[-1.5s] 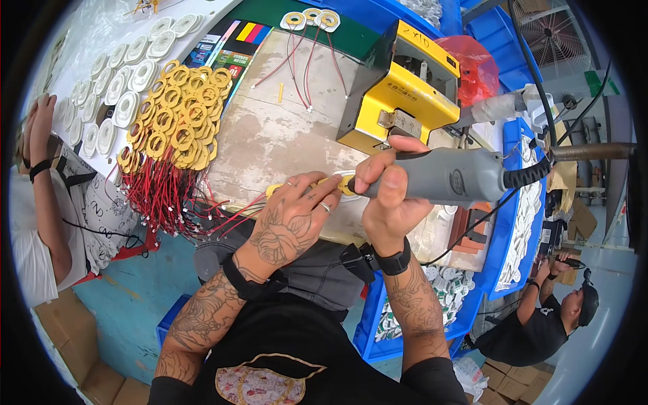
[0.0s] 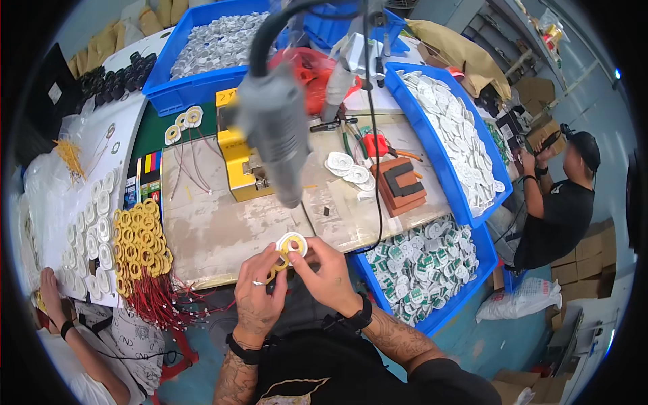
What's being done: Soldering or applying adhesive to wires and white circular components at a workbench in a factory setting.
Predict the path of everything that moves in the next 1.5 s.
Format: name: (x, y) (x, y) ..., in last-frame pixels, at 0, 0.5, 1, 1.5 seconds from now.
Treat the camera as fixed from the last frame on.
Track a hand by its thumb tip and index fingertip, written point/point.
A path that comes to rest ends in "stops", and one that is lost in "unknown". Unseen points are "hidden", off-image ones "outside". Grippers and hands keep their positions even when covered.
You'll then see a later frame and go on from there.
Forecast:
white disc with wired yellow rings: (289, 250) (258, 248) stops
brown and black fixture block: (400, 185) (396, 176) (404, 166) (412, 157)
left hand: (281, 273)/(277, 253) (257, 267)/(247, 244) (255, 268)/(247, 247) (256, 269)/(249, 251)
right hand: (292, 256)/(295, 244) (394, 182)/(414, 162) (383, 159)/(396, 131) (367, 141)/(369, 120)

